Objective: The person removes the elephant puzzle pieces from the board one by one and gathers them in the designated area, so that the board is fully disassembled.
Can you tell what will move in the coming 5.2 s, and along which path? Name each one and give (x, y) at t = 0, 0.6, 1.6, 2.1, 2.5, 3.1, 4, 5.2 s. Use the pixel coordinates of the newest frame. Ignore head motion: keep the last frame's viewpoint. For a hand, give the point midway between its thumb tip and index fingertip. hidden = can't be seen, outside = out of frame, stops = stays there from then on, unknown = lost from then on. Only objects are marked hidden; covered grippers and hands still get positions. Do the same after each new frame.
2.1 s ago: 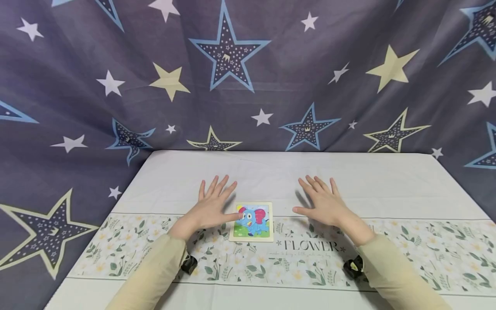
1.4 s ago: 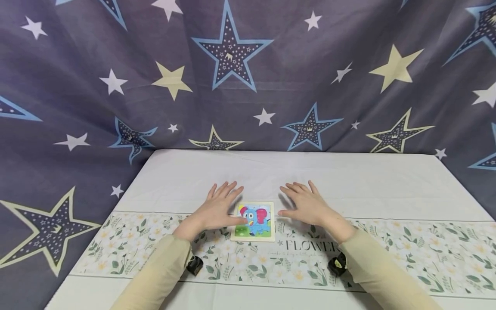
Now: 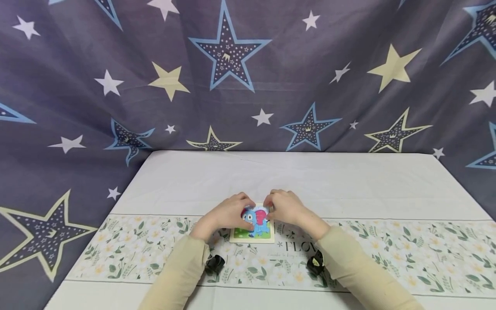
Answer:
white and pink corner puzzle piece: (263, 211) (263, 212) (263, 212) (263, 211) (263, 211) (263, 209) (263, 209) (278, 205)
right hand: (260, 211) (259, 211) (259, 212) (258, 212) (258, 212) (259, 211) (260, 206) (275, 202)

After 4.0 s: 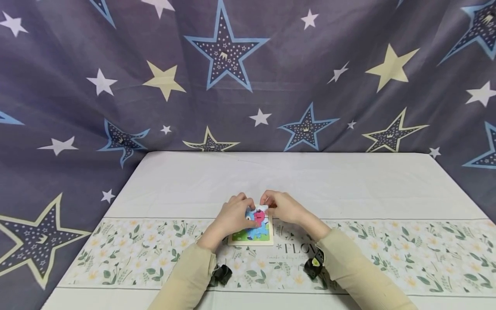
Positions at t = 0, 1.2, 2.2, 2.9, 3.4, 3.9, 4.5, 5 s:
white and pink corner puzzle piece: (262, 211) (277, 206) (300, 207) (306, 207) stops
right hand: (258, 208) (273, 203) (296, 201) (302, 201) stops

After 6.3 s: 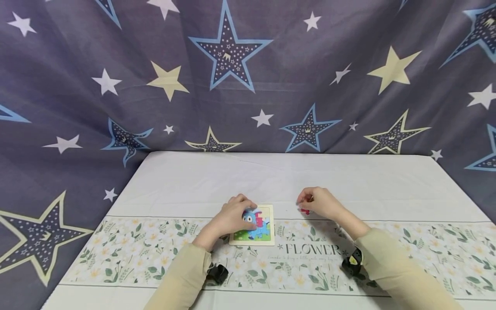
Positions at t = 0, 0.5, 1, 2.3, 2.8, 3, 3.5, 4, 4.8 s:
right hand: (293, 204) (275, 211) (262, 216) (258, 222) stops

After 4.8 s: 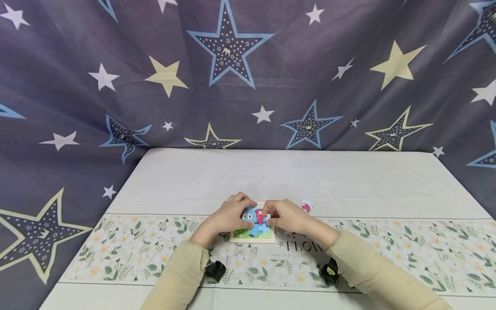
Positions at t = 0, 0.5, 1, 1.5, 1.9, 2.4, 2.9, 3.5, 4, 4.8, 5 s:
pink and blue edge puzzle piece: (263, 218) (263, 218) (264, 217) (271, 214) (285, 210) (302, 204) (310, 206) (312, 216) (311, 221) stops
right hand: (259, 219) (259, 219) (261, 219) (266, 216) (280, 211) (297, 204) (305, 206) (308, 211) (307, 218) stops

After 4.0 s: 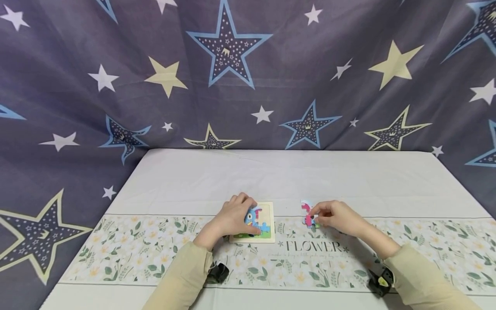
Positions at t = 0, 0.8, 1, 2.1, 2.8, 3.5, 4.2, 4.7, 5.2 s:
right hand: (307, 217) (307, 218) (307, 218) (307, 218) (281, 217) (261, 222) (258, 228) stops

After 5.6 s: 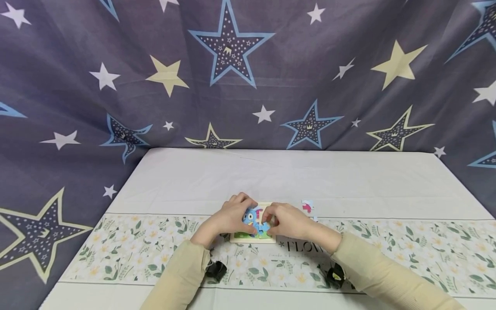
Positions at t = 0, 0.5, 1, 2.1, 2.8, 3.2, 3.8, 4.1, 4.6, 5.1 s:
blue and green corner puzzle piece: (264, 231) (264, 231) (265, 230) (280, 226) (301, 230) (312, 238) (316, 241) stops
right hand: (260, 228) (259, 226) (260, 226) (275, 220) (297, 225) (307, 231) (309, 235) stops

